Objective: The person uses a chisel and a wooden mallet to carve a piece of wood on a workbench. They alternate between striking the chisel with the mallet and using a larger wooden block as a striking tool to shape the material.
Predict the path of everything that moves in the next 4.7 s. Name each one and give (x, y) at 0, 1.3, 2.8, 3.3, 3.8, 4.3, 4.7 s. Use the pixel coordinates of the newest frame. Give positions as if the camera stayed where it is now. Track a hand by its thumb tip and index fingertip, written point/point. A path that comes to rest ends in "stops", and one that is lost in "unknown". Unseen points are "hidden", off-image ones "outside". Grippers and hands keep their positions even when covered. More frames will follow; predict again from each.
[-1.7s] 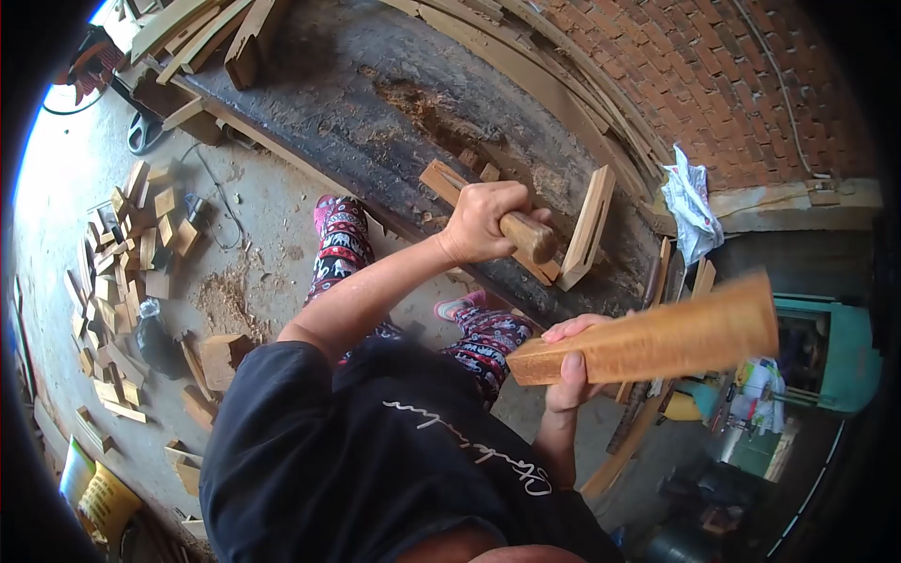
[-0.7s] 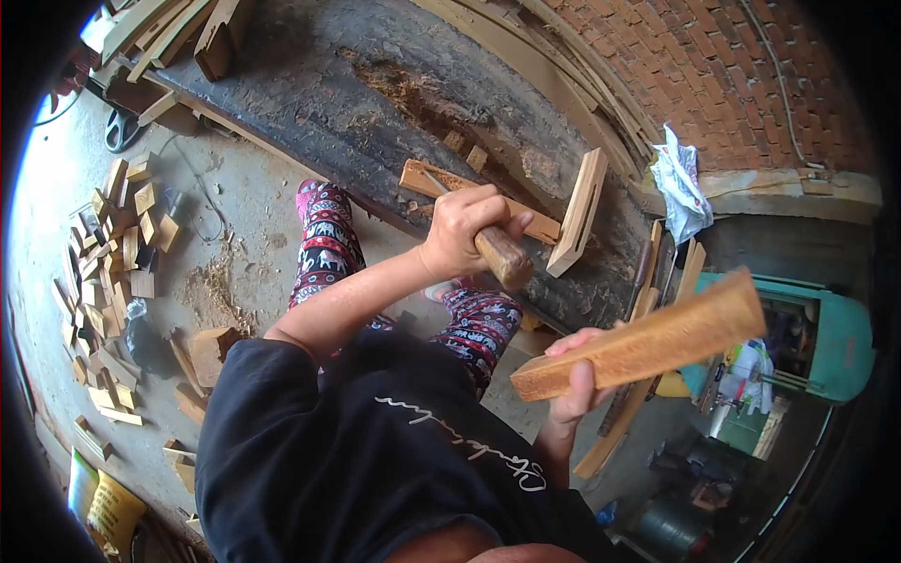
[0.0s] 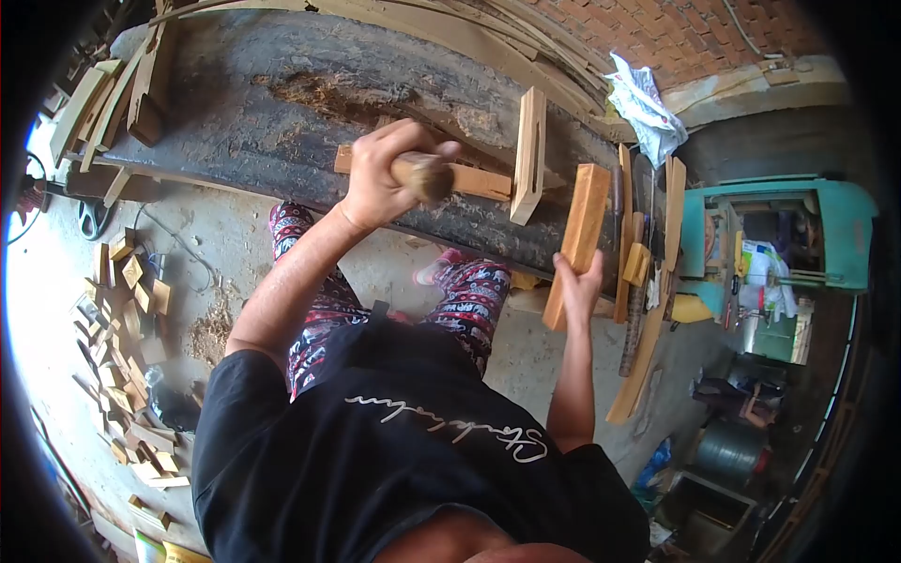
wooden-handled chisel: (411, 172) (379, 245) (478, 133) (485, 139) (489, 143) (479, 140) (493, 145)
long orange-brown wooden striking block: (577, 243) (587, 234) (589, 230) (586, 231) (615, 232) (625, 216) (601, 210)
flat wooden workpiece with slotted end: (462, 180) (408, 191) (409, 179) stops
left hand: (443, 160)/(433, 155) (408, 248)/(443, 227) (518, 131)/(500, 147) (525, 145)/(511, 148) (532, 151)/(514, 153) (523, 145)/(508, 145) (529, 153)/(508, 150)
right hand: (558, 254)/(579, 253) (466, 234)/(479, 199) (575, 245)/(603, 243) (572, 245)/(593, 248) (598, 246)/(602, 248) (606, 246)/(612, 234) (589, 253)/(602, 239)

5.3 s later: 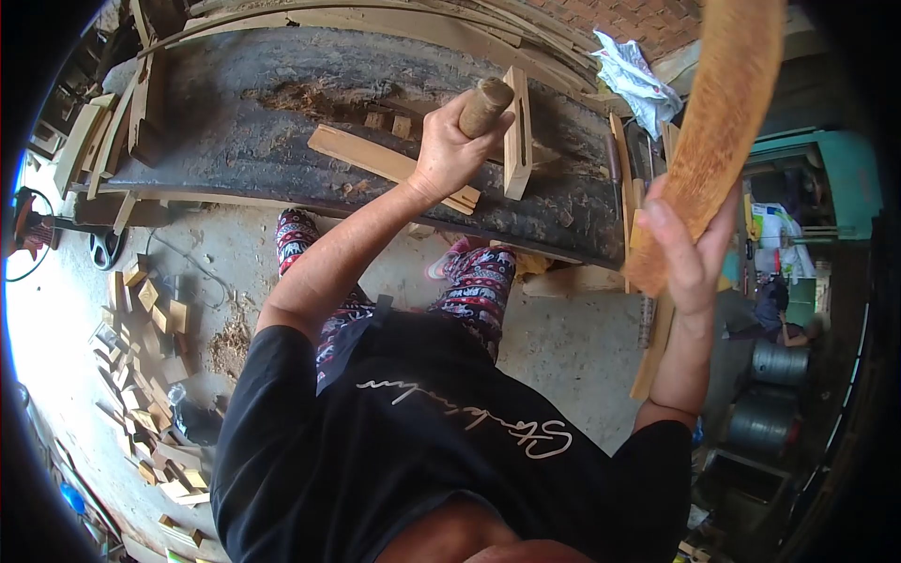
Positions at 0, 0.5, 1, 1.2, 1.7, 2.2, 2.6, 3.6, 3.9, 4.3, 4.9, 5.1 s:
wooden-handled chisel: (479, 114) (482, 108) (545, 243) (545, 238) (542, 208) (528, 185) (517, 129) (478, 99) (457, 87) (423, 79) (379, 78) (415, 80)
long orange-brown wooden striking block: (708, 148) (563, 153) (507, 264) (505, 266) (506, 255) (549, 227) (657, 188) (565, 144) (575, 122) (514, 114) (519, 237) (519, 240)
left hand: (509, 119)/(494, 109) (510, 111)/(495, 108) (532, 240)/(544, 223) (534, 242)/(548, 218) (535, 219)/(539, 190) (531, 195)/(522, 176) (532, 143)/(524, 128) (512, 113)/(498, 105) (490, 96)/(477, 94) (461, 83)/(447, 92) (413, 59)/(397, 83) (451, 65)/(434, 89)
right hand: (636, 211)/(662, 156) (581, 237)/(595, 182) (499, 265)/(510, 236) (494, 266)/(510, 234) (496, 270)/(509, 242) (541, 262)/(559, 233) (638, 277)/(659, 217) (588, 204)/(601, 149) (572, 194)/(586, 138) (529, 182)/(538, 134) (512, 266)/(523, 247) (513, 269)/(524, 250)

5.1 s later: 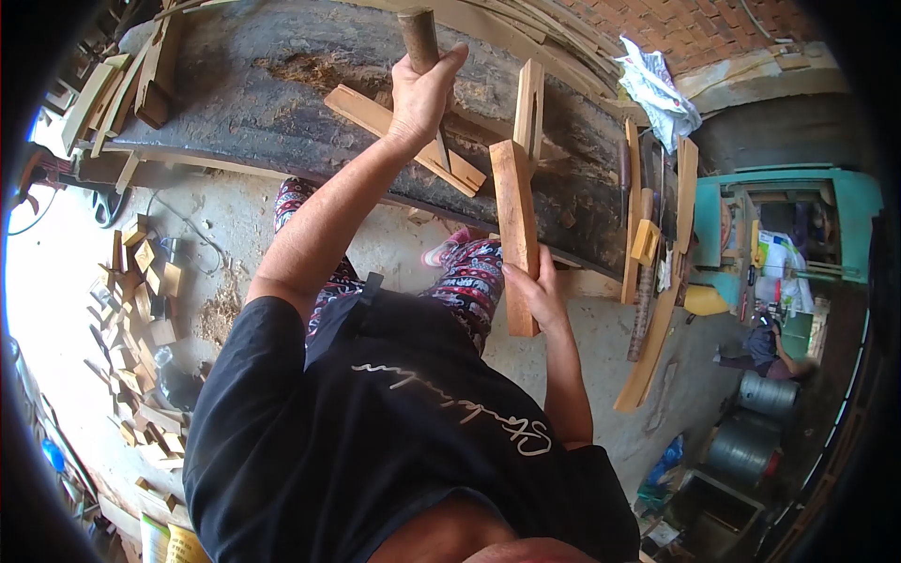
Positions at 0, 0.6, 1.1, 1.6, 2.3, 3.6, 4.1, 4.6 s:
wooden-handled chisel: (424, 59) (505, 114) (527, 127) (517, 115) (363, 70) (512, 93) (499, 91) (523, 106)
long orange-brown wooden striking block: (517, 235) (626, 192) (735, 183) (604, 161) (522, 222) (699, 166) (647, 156) (725, 169)
left hand: (462, 47)/(442, 70) (529, 110)/(516, 104) (533, 140)/(520, 120) (526, 127)/(514, 112) (398, 53)/(389, 70) (541, 94)/(522, 94) (532, 93)/(511, 99) (553, 111)/(532, 106)
right hand: (506, 265)/(521, 246) (589, 252)/(615, 213) (641, 263)/(673, 204) (624, 247)/(644, 186) (516, 257)/(530, 231) (667, 198)/(688, 153) (626, 171)/(646, 117) (679, 182)/(701, 123)

